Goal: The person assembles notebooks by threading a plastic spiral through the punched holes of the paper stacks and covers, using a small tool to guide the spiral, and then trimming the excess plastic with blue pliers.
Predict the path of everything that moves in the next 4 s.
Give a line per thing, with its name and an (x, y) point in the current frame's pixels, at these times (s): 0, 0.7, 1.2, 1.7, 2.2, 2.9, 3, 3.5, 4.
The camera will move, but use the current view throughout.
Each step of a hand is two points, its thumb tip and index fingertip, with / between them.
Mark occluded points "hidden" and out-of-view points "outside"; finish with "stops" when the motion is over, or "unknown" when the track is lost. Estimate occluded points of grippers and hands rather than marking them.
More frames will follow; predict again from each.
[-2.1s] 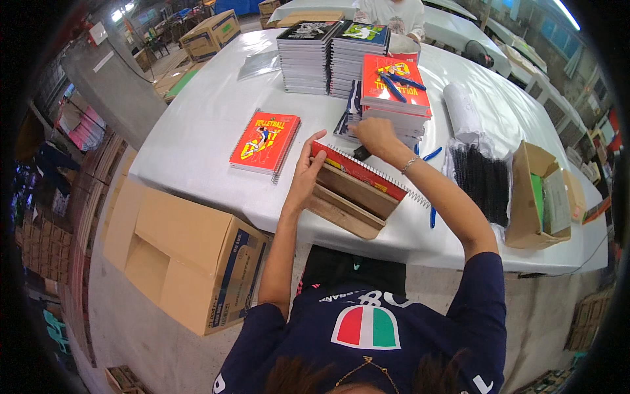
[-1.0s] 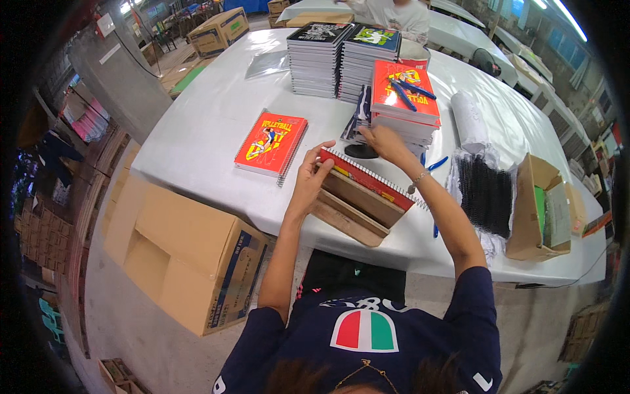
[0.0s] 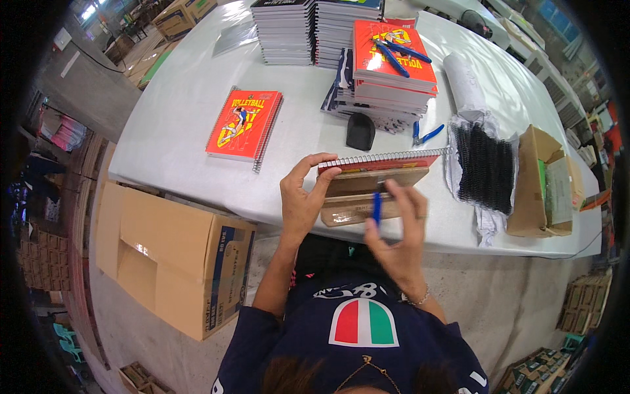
red volleyball notebook: (379, 164) (380, 164) (368, 161) (234, 103) (251, 120) stops
wooden slotted stand: (366, 197) (378, 193) (367, 188) stops
blue pliers: (378, 205) (339, 211) (428, 190) (429, 191) (429, 191) (429, 190) (430, 192) (433, 194) (436, 194)
left hand: (334, 168)/(332, 158) (326, 174)/(330, 160) (316, 160)/(320, 151) (239, 43)/(239, 40) (243, 117)/(237, 104) (246, 121)/(240, 107) (246, 121)/(240, 105) (268, 99)/(267, 80) (362, 32)/(357, 45)
right hand: (370, 221)/(392, 182) (347, 216)/(334, 187) (429, 195)/(437, 178) (427, 196)/(435, 179) (429, 196)/(436, 181) (428, 195)/(436, 179) (427, 195)/(435, 180) (431, 208)/(445, 191) (435, 208)/(447, 198)

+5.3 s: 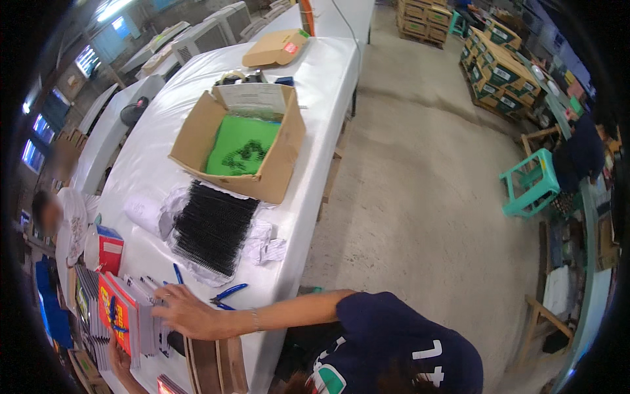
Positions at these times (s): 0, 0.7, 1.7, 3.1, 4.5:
red volleyball notebook: (116, 313) (117, 307) (109, 372) (202, 307) (190, 388)
bunch of spare blue pliers: (115, 315) (115, 314) (113, 299) (118, 308) (118, 308)
left hand: (109, 330)/(118, 322) (125, 338)/(115, 323) (116, 388)/(117, 383) outside outside
right hand: (168, 326)/(156, 313) (124, 329)/(111, 310) (120, 310)/(103, 288) (205, 297)/(193, 289) (207, 201)/(201, 191)

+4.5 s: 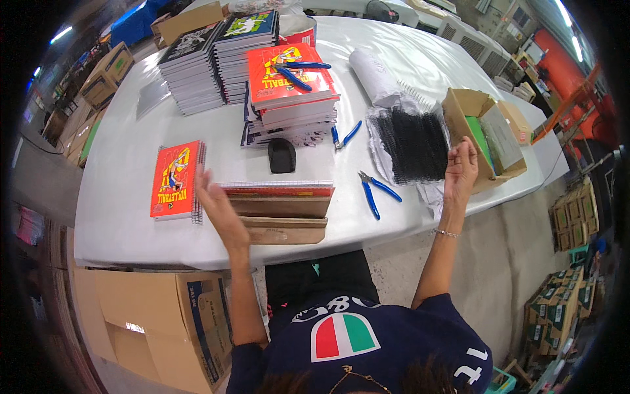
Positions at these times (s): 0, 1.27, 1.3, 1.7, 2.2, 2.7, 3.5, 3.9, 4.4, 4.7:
small black guide tool: (282, 156) (282, 156) (282, 156) (282, 156) (282, 156) (281, 156) (335, 183) (335, 187) (326, 173) (331, 162)
black plastic spiral: (433, 110) (346, 194) (346, 194) (348, 204) (349, 192) (363, 207) (363, 208) (362, 209) (351, 201) (350, 201)
left hand: (215, 183)/(210, 168) (333, 201)/(322, 193) (333, 202)/(322, 193) (326, 207)/(321, 199) (335, 201)/(331, 188) (333, 208)/(328, 194) (314, 202)/(312, 185) (313, 204)/(292, 191) (312, 203)/(298, 189) (315, 201)/(293, 183)
right hand: (466, 147)/(466, 137) (350, 199)/(340, 188) (350, 199)/(341, 189) (350, 205)/(340, 201) (346, 198)/(340, 192) (286, 176)/(269, 161) (338, 186)/(317, 166) (348, 203)/(328, 189) (327, 191)/(328, 181) (324, 185)/(328, 176)

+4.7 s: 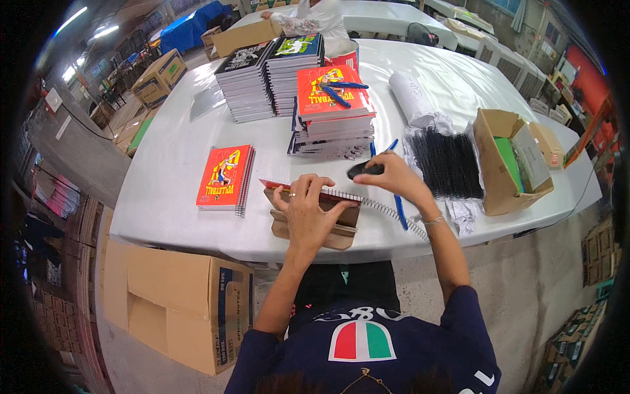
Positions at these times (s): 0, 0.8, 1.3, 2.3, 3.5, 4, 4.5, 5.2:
small black guide tool: (364, 170) (337, 178) (376, 148) (321, 173) (293, 167) (291, 169) (288, 162) (343, 170)
black plastic spiral: (379, 207) (372, 191) (359, 181) (351, 181) (332, 182) (330, 178) (326, 177) (325, 176)
left hand: (347, 204)/(330, 186) (327, 191)/(299, 176) (319, 188)/(293, 167) (304, 185)/(284, 170) (281, 180)/(275, 168) (279, 180)/(274, 159) stops
right hand: (357, 190)/(362, 184) (347, 179)/(358, 176) (364, 162)/(378, 148) (324, 176)/(335, 172) (295, 177)/(311, 168) (293, 167)/(309, 169) (293, 166)/(305, 169) (332, 168)/(334, 150)

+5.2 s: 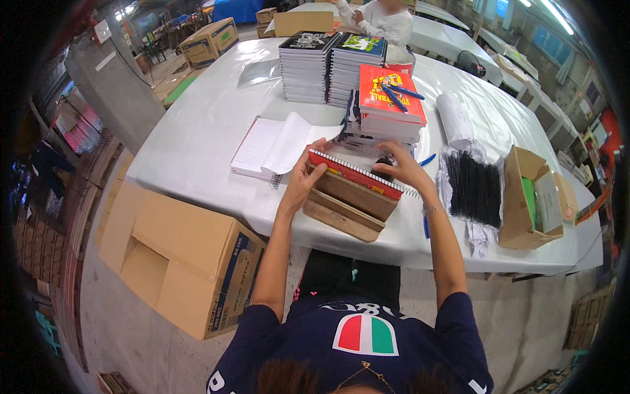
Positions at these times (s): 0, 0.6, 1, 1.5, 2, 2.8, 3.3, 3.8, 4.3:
red volleyball notebook: (274, 147) (274, 147) (274, 147) (274, 147) (274, 147) (274, 147) (274, 144) (244, 134) (239, 147)
red volleyball notebook: (355, 175) (356, 176) (371, 181) (376, 184) (376, 186) (373, 188) (364, 187) (369, 170) (280, 115)
wooden slotted stand: (348, 208) (348, 208) (369, 210) stops
blue pliers: (426, 225) (430, 211) (458, 210) (350, 208) (335, 207) (441, 216) stops
black plastic spiral: (362, 171) (365, 174) (378, 173) (382, 181) (382, 183) (382, 184) (367, 184) (378, 149) (270, 95)
left hand: (328, 165)/(323, 140) (330, 165)/(325, 151) (344, 177)/(332, 171) (339, 184)/(334, 173) (331, 190)/(338, 176) (297, 193)/(293, 181) (310, 188)/(312, 172) (276, 161)/(271, 144) (255, 169)/(248, 161)
right hand: (374, 165)/(379, 149) (422, 227)/(445, 214) (451, 218)/(467, 209) (344, 234)/(364, 198) (334, 233)/(350, 198) (431, 224)/(451, 211) (387, 185)/(369, 170) (397, 151)/(379, 139) (291, 90)/(274, 86)

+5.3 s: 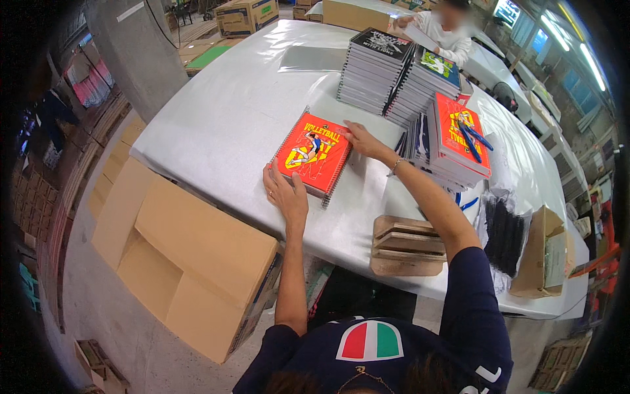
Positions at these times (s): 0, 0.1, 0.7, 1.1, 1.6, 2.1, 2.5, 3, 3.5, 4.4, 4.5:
red volleyball notebook: (462, 134) (462, 134) (462, 134) (458, 130) (461, 127) (484, 112) (513, 146) (472, 237) (398, 222) (387, 208) (389, 209)
left hand: (296, 169)/(273, 156) (292, 166)/(269, 154) (275, 159)/(271, 152) (264, 165)/(252, 158) (263, 174)/(250, 166) (266, 174)/(256, 166) (274, 183)/(267, 172) (316, 221)/(317, 213) (390, 238)/(378, 198) (364, 176)/(371, 172) (364, 177)/(372, 174)
right hand: (353, 132)/(358, 119) (356, 132)/(365, 122) (477, 123)/(485, 101) (482, 146)/(479, 151) (483, 141)/(485, 143) (508, 130)/(510, 125) (542, 181)/(547, 172) (517, 243)/(516, 237) (456, 239)/(458, 220) (503, 263)/(508, 262) (503, 263)/(508, 263)

